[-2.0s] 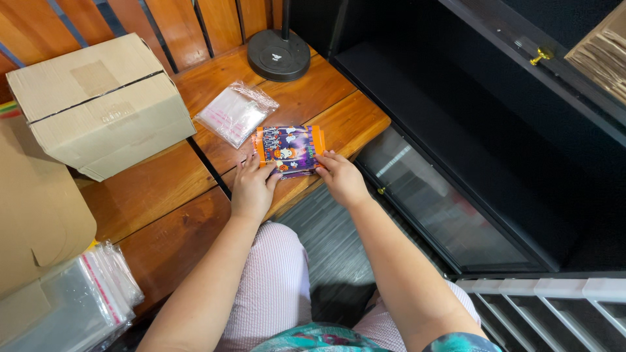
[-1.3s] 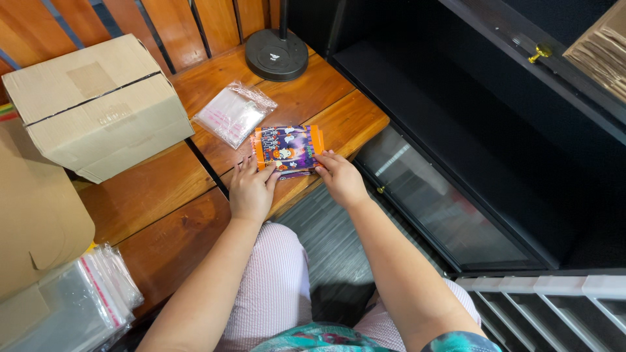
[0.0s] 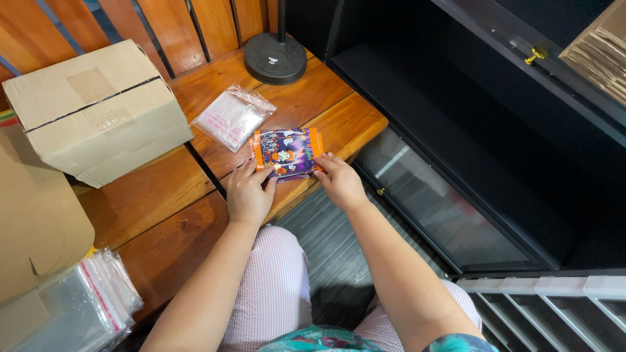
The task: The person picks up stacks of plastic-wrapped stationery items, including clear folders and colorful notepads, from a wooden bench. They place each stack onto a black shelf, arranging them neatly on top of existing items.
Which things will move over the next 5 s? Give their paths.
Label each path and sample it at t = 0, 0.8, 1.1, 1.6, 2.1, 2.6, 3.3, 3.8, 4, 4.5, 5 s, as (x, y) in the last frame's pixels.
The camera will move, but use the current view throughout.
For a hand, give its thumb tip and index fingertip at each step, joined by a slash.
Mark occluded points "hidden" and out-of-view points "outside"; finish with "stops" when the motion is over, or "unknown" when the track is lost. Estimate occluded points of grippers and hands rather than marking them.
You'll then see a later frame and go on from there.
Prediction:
purple ghost-print packet with orange ends: (288, 152) (288, 152) (287, 152) (290, 148) (329, 151) (474, 125) outside outside outside outside outside
left hand: (275, 178)/(273, 167) (276, 178)/(272, 167) (277, 178)/(272, 166) (278, 174)/(280, 164) (303, 174)/(306, 162) (395, 151)/(412, 136) outside outside outside outside outside
right hand: (315, 171)/(314, 158) (314, 172)/(314, 157) (315, 171)/(315, 158) (322, 162)/(319, 154) (370, 165)/(369, 157) (530, 166)/(531, 155) outside outside outside outside outside

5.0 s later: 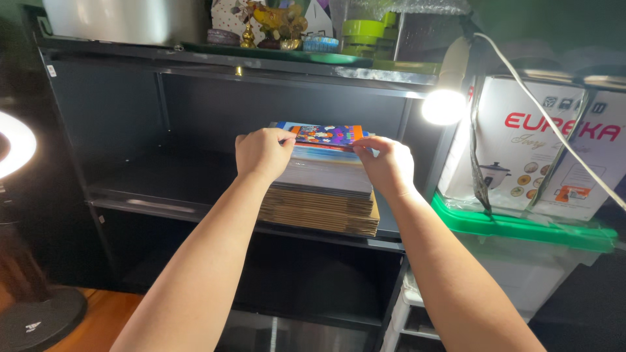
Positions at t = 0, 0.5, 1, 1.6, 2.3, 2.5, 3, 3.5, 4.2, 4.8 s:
left hand: (290, 140)/(294, 139) (289, 139)/(289, 128) (210, 265)/(199, 246) outside outside outside outside outside outside outside
right hand: (357, 147)/(355, 142) (363, 143)/(359, 137) (314, 216)/(311, 212) (221, 313)/(216, 311) outside outside outside outside outside outside

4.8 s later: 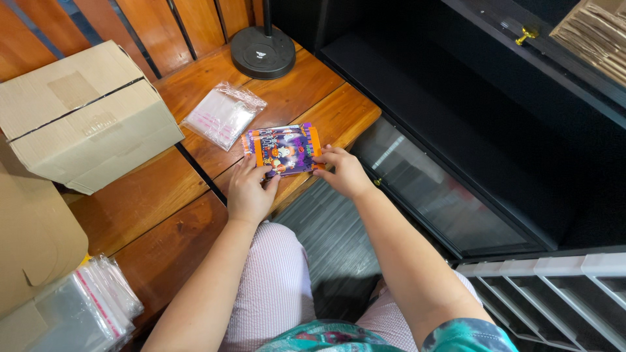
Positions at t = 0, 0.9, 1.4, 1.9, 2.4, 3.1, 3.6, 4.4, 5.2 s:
purple ghost-print packet with orange ends: (287, 153) (285, 151) (286, 150) (285, 148) (289, 146) (345, 131) outside outside outside
left hand: (279, 177)/(271, 167) (276, 174)/(269, 165) (275, 171)/(268, 161) (273, 170)/(269, 161) (273, 168)/(271, 158) (311, 156)/(313, 145) (524, 76)/(541, 56) outside outside
right hand: (314, 172)/(314, 159) (314, 164)/(313, 157) (314, 165)/(313, 157) (315, 163)/(314, 155) (318, 161)/(316, 153) (382, 155)/(378, 148) outside outside outside

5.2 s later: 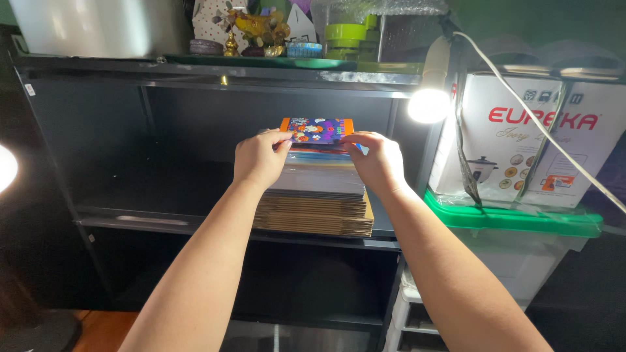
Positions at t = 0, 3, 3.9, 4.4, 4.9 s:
left hand: (287, 143)/(291, 139) outside outside outside outside
right hand: (345, 143)/(343, 138) outside outside outside outside

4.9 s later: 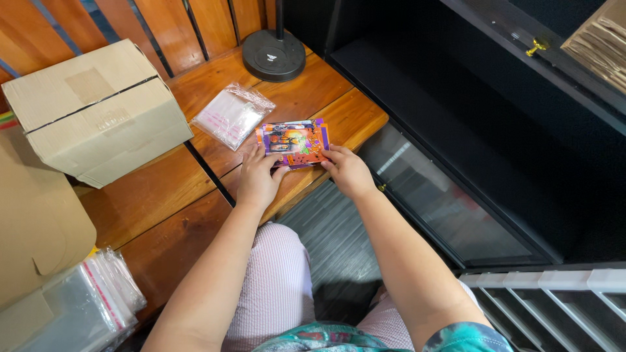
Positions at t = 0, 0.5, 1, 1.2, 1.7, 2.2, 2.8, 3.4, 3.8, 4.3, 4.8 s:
left hand: (289, 169)/(281, 156) (288, 164)/(281, 153) (287, 164)/(281, 154) (286, 167)/(280, 156) (285, 170)/(280, 156) (286, 168)/(280, 155) (285, 168)/(280, 156) (285, 166)/(280, 155) (286, 165)/(279, 154) (286, 164)/(278, 153) (280, 157)/(279, 149)

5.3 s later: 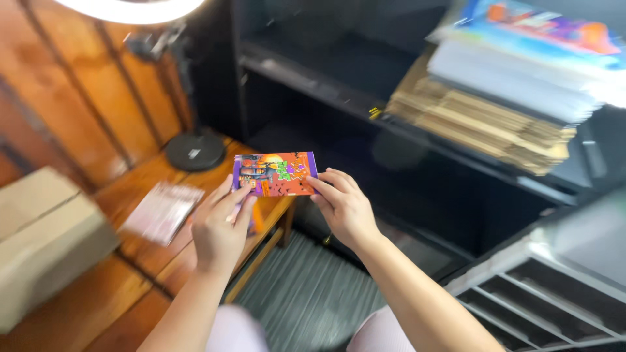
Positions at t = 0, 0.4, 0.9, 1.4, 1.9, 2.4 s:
orange haunted-house packet with purple ends: (275, 174) (390, 107) (547, 25) (568, 8) (562, 10) (542, 27)
left hand: (252, 200)/(249, 188) (343, 139)/(347, 121) (470, 60)/(479, 46) (508, 22)/(517, 14) (504, 17)/(513, 13) (500, 27)/(503, 24)
right hand: (312, 196)/(310, 180) (446, 145)/(441, 122) (605, 71)/(612, 46) (610, 53)/(611, 37) (593, 47)/(588, 36) (583, 54)/(573, 48)

